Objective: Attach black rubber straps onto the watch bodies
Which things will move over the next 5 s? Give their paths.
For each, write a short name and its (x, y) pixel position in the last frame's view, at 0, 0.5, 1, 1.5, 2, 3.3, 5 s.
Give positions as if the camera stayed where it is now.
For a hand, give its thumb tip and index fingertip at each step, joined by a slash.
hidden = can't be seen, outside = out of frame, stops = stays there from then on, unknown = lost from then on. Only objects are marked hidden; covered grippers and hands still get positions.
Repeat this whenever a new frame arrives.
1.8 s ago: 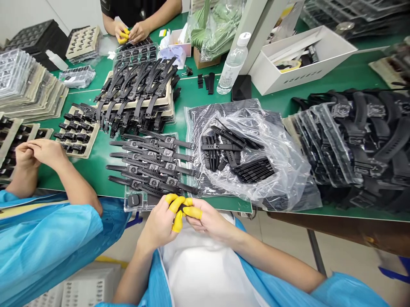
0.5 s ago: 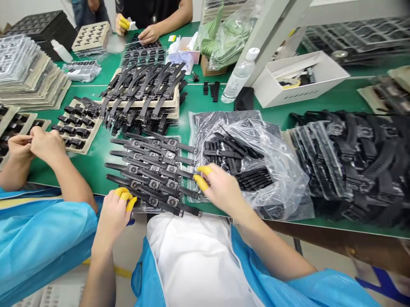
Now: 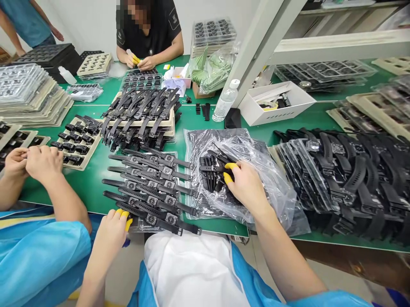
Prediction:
black watch body: hidden (129, 223) (171, 223) (175, 220) (174, 224) (172, 224) hidden
black rubber strap: (227, 173) (233, 177) (189, 242) (193, 238) (192, 239) (189, 239) hidden
left hand: (120, 225)/(124, 223) (127, 226)/(134, 220) (168, 225)/(176, 211) (170, 226)/(179, 210) (173, 231)/(181, 213) (160, 225)/(165, 210) (159, 214)/(154, 192)
right hand: (227, 174)/(225, 168) (221, 175)/(225, 173) (179, 231)/(177, 236) (181, 223)/(182, 233) (180, 222)/(182, 232) (176, 230)/(177, 232) unknown

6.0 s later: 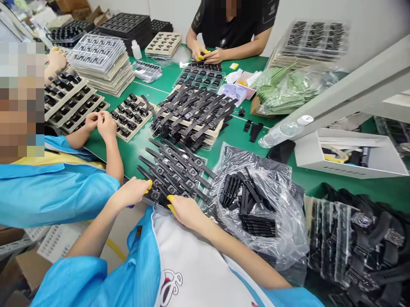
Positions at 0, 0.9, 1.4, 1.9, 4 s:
clear plastic tray of strapped watches: (174, 175) (170, 187) (170, 190) (320, 215) (382, 216)
black smartwatch with straps: hidden (181, 211) (187, 221) (281, 255) hidden
black watch body: (154, 194) (150, 195) (146, 206) (258, 178) hidden
left hand: (141, 190)/(146, 193) (158, 204)/(159, 206) unknown
right hand: (171, 205)/(170, 204) (186, 155)/(194, 156) (194, 146)/(199, 150) outside (240, 189)/(239, 179)

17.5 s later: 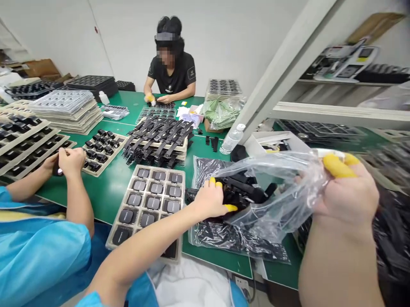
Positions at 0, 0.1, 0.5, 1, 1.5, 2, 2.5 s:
clear plastic bag: hidden (279, 183) (293, 169) (290, 166) (249, 176) (238, 177) (239, 179)
pile of black rubber straps: (232, 194) (233, 190) (234, 186) (228, 187) (216, 199) stops
left hand: (238, 210)/(220, 188) (233, 207)/(218, 187) (225, 198)/(211, 182) (213, 193)/(204, 187) (227, 182)/(216, 174) (221, 175)/(222, 180) (218, 179)/(224, 180)

